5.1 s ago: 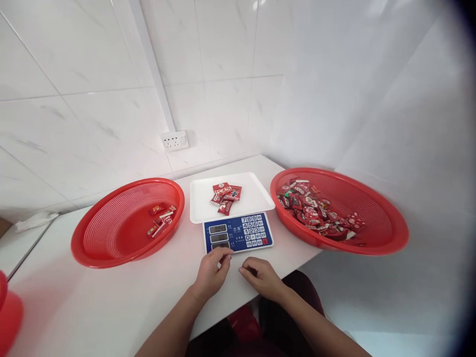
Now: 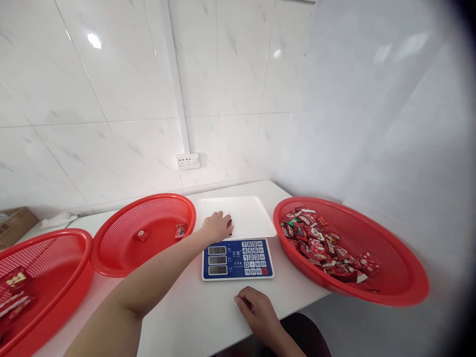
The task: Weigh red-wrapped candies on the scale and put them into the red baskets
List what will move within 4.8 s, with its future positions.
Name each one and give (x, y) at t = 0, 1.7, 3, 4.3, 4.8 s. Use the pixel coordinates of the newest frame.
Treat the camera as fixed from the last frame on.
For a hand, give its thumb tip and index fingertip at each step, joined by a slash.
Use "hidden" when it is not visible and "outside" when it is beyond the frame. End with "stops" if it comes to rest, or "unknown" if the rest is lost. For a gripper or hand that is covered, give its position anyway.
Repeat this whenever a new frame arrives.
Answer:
handful of red-wrapped candies: (227, 223) hidden (153, 256) stops
bunch of red-wrapped candies: hidden hidden (298, 227) (231, 213) (231, 214)
right hand: (238, 296)/(239, 307) (267, 270)/(263, 270) (293, 230)/(297, 226) (234, 193)/(237, 199) (238, 192)/(242, 188)

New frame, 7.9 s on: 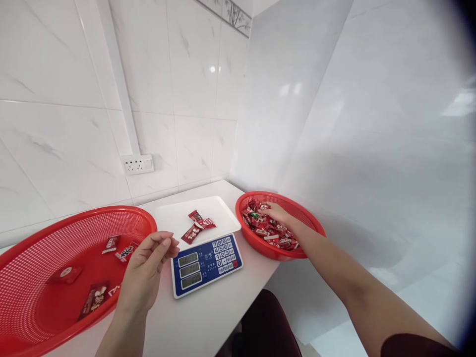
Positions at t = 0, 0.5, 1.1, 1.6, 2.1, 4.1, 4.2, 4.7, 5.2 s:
bunch of red-wrapped candies: (260, 208) (223, 210) (207, 218) (207, 208) (206, 214) stops
left hand: (170, 239)/(171, 234) (171, 240)/(173, 237) (163, 239)/(166, 236) (161, 239)/(163, 236) (153, 241)/(154, 236) (130, 253)/(126, 243) (130, 253)/(126, 243) (129, 255)/(127, 248) (128, 249)/(129, 243)
right hand: (259, 213)/(258, 210) (216, 209)/(219, 217) (204, 233)/(203, 224) (204, 212)/(207, 207) (218, 210)/(215, 203) (259, 213)/(255, 210) (256, 212)/(253, 209) (213, 215)/(211, 202) (210, 302)/(204, 300)

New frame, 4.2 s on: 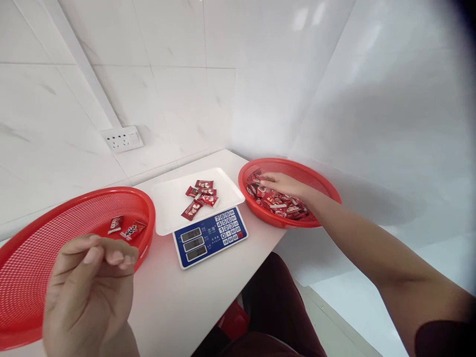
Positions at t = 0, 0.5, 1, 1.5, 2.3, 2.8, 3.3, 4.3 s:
left hand: (100, 251)/(89, 242) (87, 261)/(82, 253) (90, 251)/(91, 243) (187, 200)/(190, 198) (180, 200)/(175, 193) (230, 213)/(212, 181) (208, 231)/(197, 206) (188, 238)/(174, 213)
right hand: (260, 182)/(256, 179) (210, 190)/(207, 176) (214, 277)/(207, 275) (215, 282)/(210, 281) (218, 283)/(211, 284) stops

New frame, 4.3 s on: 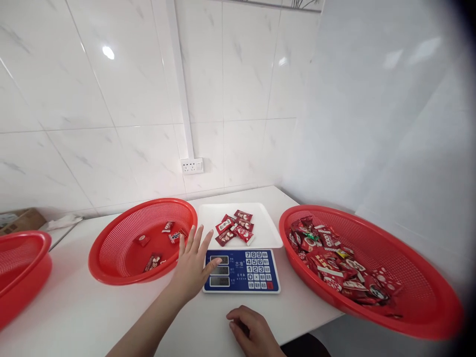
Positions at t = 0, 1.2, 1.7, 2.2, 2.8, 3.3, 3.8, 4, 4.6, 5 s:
red plastic basket: (19, 273) (19, 273) (19, 273) (63, 246) (85, 234) (138, 226) (149, 233) (149, 233) (149, 233) (147, 241)
red plastic basket: (143, 241) (134, 245) (105, 287) (107, 298) (108, 312) (27, 329) (21, 287) stops
left hand: (217, 258)/(212, 232) (132, 254)/(123, 238) (84, 247)/(56, 238) unknown

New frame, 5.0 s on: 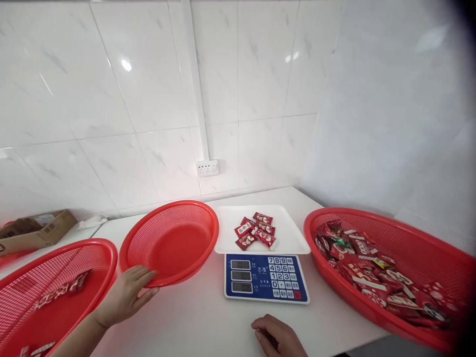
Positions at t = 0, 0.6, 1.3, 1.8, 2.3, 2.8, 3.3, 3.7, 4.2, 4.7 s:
bunch of red-wrapped candies: (263, 222) (263, 222) (266, 222) (262, 222) (259, 225) (259, 225) (260, 226) (235, 209) (165, 248) (165, 248)
left hand: (156, 287)/(161, 277) (192, 293)/(200, 278) (216, 286)/(222, 282) (216, 288)/(223, 283) (216, 289)/(224, 285) (217, 290)/(226, 288) (217, 290)/(226, 290) (218, 292)/(227, 292) (215, 289)/(224, 288) (219, 294)/(228, 292)
right hand: (256, 329)/(249, 327) (275, 242)/(274, 223) (264, 228)/(264, 220) (257, 233)/(260, 213) (253, 236)/(254, 218) (257, 233)/(258, 221) (260, 227)/(264, 226) (232, 214)/(238, 211) (216, 227)/(217, 220) (249, 236)/(238, 223)

